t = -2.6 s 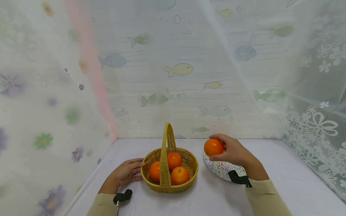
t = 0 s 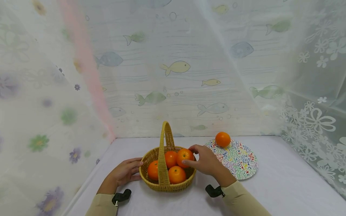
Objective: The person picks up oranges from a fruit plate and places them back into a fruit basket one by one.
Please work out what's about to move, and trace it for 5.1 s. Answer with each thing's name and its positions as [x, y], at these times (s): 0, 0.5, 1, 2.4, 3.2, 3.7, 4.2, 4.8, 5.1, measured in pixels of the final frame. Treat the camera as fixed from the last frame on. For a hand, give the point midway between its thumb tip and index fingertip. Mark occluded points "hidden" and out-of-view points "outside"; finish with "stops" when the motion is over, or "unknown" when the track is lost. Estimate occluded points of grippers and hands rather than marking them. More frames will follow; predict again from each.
right hand: [183, 156] [181, 159] [181, 160] [184, 158] [201, 141] [211, 134] [216, 139] [221, 141] [222, 141]

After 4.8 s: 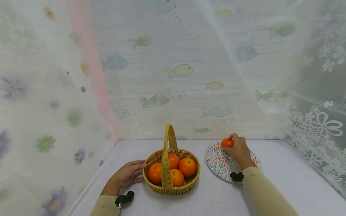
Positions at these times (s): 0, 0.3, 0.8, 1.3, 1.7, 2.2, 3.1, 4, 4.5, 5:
orange: [228, 144] [228, 147] [225, 150] [224, 149] [224, 146] [222, 144] [215, 142] [204, 148] [195, 155] [190, 161]
right hand: [224, 143] [225, 144] [222, 150] [222, 148] [221, 144] [220, 142] [209, 141] [196, 147] [187, 156] [184, 161]

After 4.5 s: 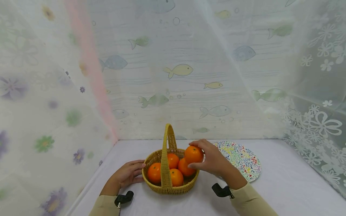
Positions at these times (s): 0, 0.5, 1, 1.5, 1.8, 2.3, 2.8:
orange: [194, 155] [189, 160] [186, 164] [185, 165] [186, 165] [186, 167] [186, 168]
right hand: [187, 156] [183, 160] [179, 165] [179, 167] [179, 167] [180, 168] [180, 169]

